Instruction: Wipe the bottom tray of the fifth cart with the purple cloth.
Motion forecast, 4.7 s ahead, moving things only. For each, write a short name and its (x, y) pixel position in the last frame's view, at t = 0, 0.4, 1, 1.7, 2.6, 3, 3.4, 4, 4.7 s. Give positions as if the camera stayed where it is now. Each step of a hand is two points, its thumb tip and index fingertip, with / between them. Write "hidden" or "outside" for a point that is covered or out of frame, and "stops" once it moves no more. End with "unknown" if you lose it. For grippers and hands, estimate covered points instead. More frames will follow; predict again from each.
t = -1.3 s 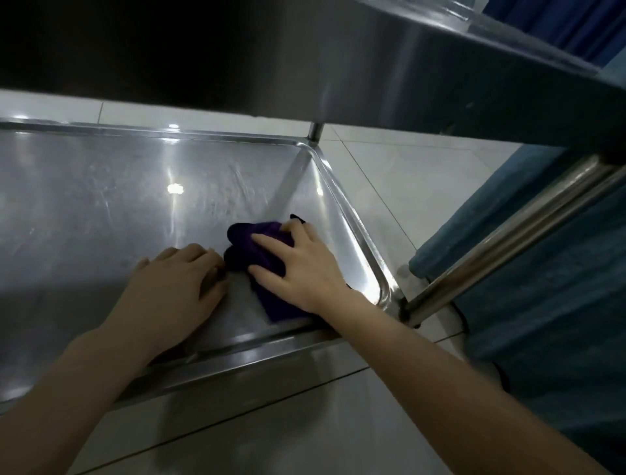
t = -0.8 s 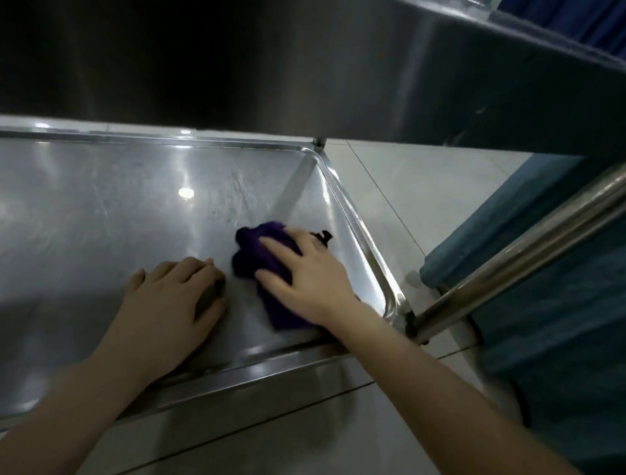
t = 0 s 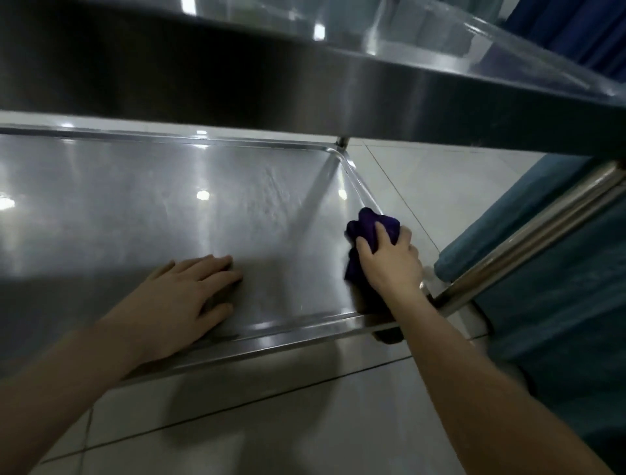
purple cloth: (372, 247) (176, 290) outside outside outside (20, 208) outside (287, 262) (117, 377)
left hand: (231, 304)/(244, 266) (61, 327)/(82, 291) outside outside outside outside outside (40, 309)/(50, 261) (81, 397)/(96, 322)
right hand: (363, 238)/(380, 223) (163, 299)/(178, 257) outside outside outside outside/(29, 176) outside (273, 258)/(295, 235) (103, 431)/(109, 306)

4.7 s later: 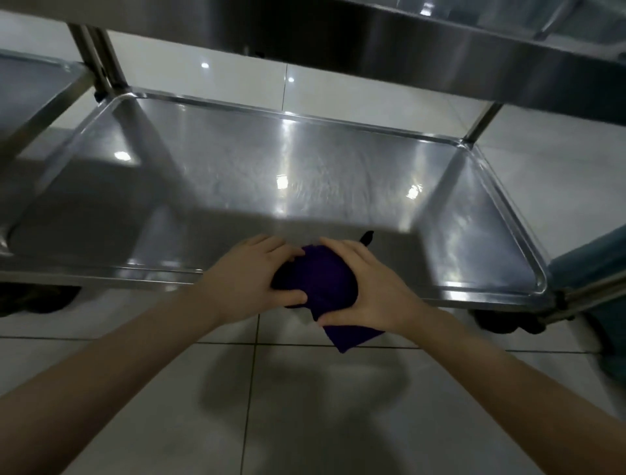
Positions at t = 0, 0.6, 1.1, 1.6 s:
purple cloth: (325, 289) (307, 294) hidden hidden
left hand: (311, 294)/(310, 249) (277, 306)/(267, 265) unknown
right hand: (316, 322)/(318, 240) (300, 337)/(292, 255) unknown

